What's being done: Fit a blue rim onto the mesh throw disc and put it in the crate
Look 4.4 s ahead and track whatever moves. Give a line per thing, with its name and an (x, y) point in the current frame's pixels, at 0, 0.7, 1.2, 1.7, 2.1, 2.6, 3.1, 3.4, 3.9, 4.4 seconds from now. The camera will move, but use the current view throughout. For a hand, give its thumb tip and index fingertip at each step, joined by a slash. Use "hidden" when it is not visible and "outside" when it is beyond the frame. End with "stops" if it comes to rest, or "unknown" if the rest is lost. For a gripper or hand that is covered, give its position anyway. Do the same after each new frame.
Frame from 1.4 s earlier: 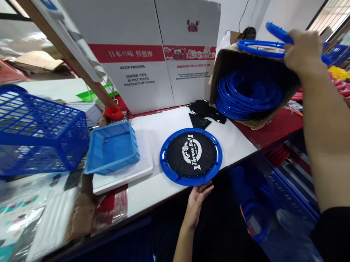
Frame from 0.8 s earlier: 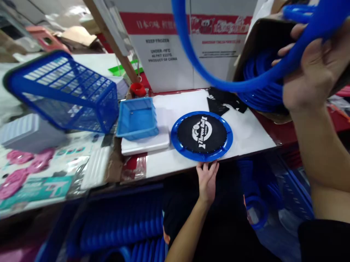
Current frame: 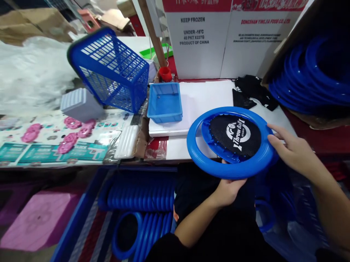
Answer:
blue plastic rim: (232, 143) (234, 147) (254, 138) (249, 159) (240, 162) (243, 152) (242, 155) (240, 155) (237, 154) (237, 157)
black mesh throw disc with blue frame: (235, 137) (232, 146) (246, 173) (233, 172) (228, 172) (233, 160) stops
left hand: (248, 174)/(242, 161) (270, 207)/(233, 143) (270, 230)/(217, 145) (253, 209)/(209, 151) (259, 228)/(208, 159) (281, 209)/(222, 158) (286, 211)/(221, 157) (282, 211)/(219, 156) (281, 219)/(219, 158) (284, 224)/(218, 159)
right hand: (264, 136)/(262, 127) (266, 169)/(244, 153) (302, 163)/(275, 152) (322, 202)/(278, 175) (301, 206)/(264, 178) (300, 194)/(268, 172) (304, 198)/(269, 172) (301, 198)/(266, 171) (298, 200)/(263, 170) (298, 201)/(262, 172)

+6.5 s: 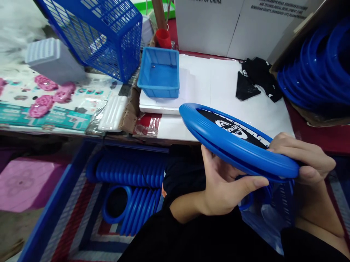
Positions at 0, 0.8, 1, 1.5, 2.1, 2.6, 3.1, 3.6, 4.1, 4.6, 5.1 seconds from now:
blue plastic rim: (239, 139) (238, 140) (240, 140) (241, 142) (242, 142) stops
left hand: (279, 195)/(227, 140) (280, 197)/(225, 139) (280, 196)/(225, 138) (281, 202)/(225, 140) (283, 204)/(225, 139) (283, 203)/(227, 141) (284, 203)/(227, 138) (284, 196)/(227, 139) (288, 194)/(228, 140) (291, 195)/(227, 138) (285, 195)/(227, 138)
right hand: (299, 172)/(267, 149) (293, 177)/(263, 151) (296, 179)/(268, 150) (300, 181)/(270, 150) (299, 180)/(271, 150) (300, 180)/(269, 151) (298, 180)/(269, 149) (302, 183)/(278, 151) (299, 181)/(277, 150) (299, 182)/(278, 151) (295, 181)/(280, 152)

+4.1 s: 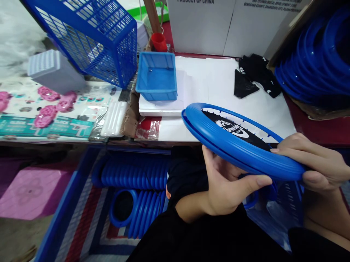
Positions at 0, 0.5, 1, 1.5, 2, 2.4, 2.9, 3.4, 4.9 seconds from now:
blue plastic rim: (244, 140) (245, 140) (243, 141) (244, 142) (243, 142) (242, 143) (223, 139) (224, 131) (222, 128)
black mesh throw disc with blue frame: (241, 141) (241, 142) (240, 142) (241, 142) (241, 142) (240, 143) (223, 136) (224, 130) (221, 129)
left hand: (287, 189)/(227, 139) (290, 190)/(226, 137) (285, 191)/(226, 137) (291, 191)/(227, 136) (290, 193)/(227, 138) (280, 190)/(226, 139) (212, 150)/(205, 144) (210, 145)/(204, 145) (213, 154)/(201, 145)
right hand: (299, 176)/(275, 147) (299, 177)/(277, 147) (296, 176)/(279, 148) (296, 177)/(275, 149) (297, 179)/(277, 148) (290, 181)/(270, 151) (237, 180)/(229, 160) (227, 170)/(225, 157) (246, 147)/(245, 150)

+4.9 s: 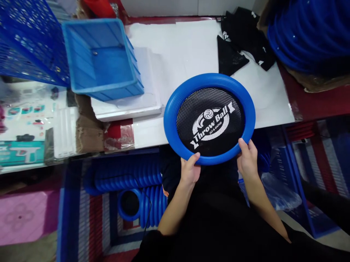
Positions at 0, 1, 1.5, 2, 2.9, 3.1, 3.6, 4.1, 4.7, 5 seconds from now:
blue plastic rim: (209, 119) (211, 122) (214, 128) (213, 127) (216, 164) (213, 168) (217, 169) (216, 167) (224, 165) (217, 170)
black mesh throw disc with blue frame: (209, 121) (211, 124) (214, 130) (213, 130) (216, 166) (213, 170) (217, 171) (216, 166) (224, 165) (217, 169)
left hand: (202, 152)/(189, 142) (201, 154)/(189, 145) (196, 157)/(185, 150) unknown
right hand: (239, 138)/(237, 139) (244, 137)/(241, 139) (249, 136)/(245, 133) (246, 135)/(242, 133) (238, 177)/(221, 153) (238, 184)/(220, 160) (235, 193)/(217, 173) (238, 177)/(224, 171) (239, 180)/(226, 163) (262, 171)/(249, 149)

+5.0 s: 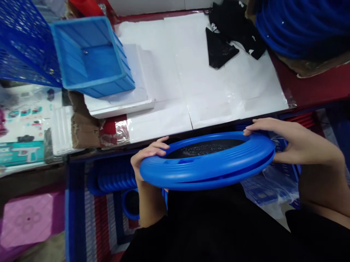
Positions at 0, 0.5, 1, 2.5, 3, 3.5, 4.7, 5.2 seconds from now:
blue plastic rim: (208, 156) (220, 151) (223, 155) (217, 155) (228, 152) (232, 149) (257, 143) (245, 133)
black mesh throw disc with blue frame: (208, 155) (219, 152) (222, 155) (217, 156) (228, 153) (232, 151) (257, 144) (245, 135)
left hand: (154, 165)/(156, 153) (187, 173)/(187, 148) unknown
right hand: (253, 155)/(239, 134) (244, 156)/(232, 145) (248, 159)/(235, 147) (234, 176)/(222, 151) (244, 164)/(234, 151) (241, 163)/(231, 149) (266, 149)/(259, 134) (254, 137)/(250, 126)

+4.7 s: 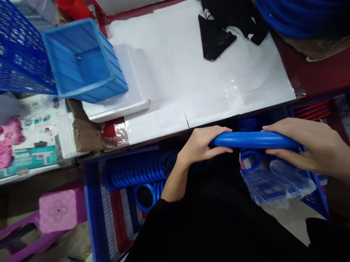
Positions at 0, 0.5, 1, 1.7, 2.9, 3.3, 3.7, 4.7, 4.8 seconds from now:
blue plastic rim: (254, 140) (242, 131) (218, 102) (202, 149) (219, 154) (198, 154) (204, 143) (218, 109) (220, 103)
black mesh throw disc with blue frame: (254, 142) (242, 132) (216, 109) (202, 150) (219, 155) (198, 155) (204, 145) (216, 101) (218, 95)
left hand: (235, 156)/(235, 133) (224, 140)/(219, 125) (154, 109)/(165, 109) (147, 193)/(169, 142) (202, 167)/(202, 144) (140, 158)/(152, 146) (163, 160)/(156, 134) (179, 148)/(157, 95) (179, 148)/(159, 93)
right hand: (265, 147)/(257, 130) (251, 135)/(247, 122) (261, 93)/(256, 90) (237, 149)/(237, 126) (233, 162)/(227, 147) (235, 155)/(232, 127) (226, 153)/(221, 136) (304, 77)/(268, 84) (306, 98)/(281, 75)

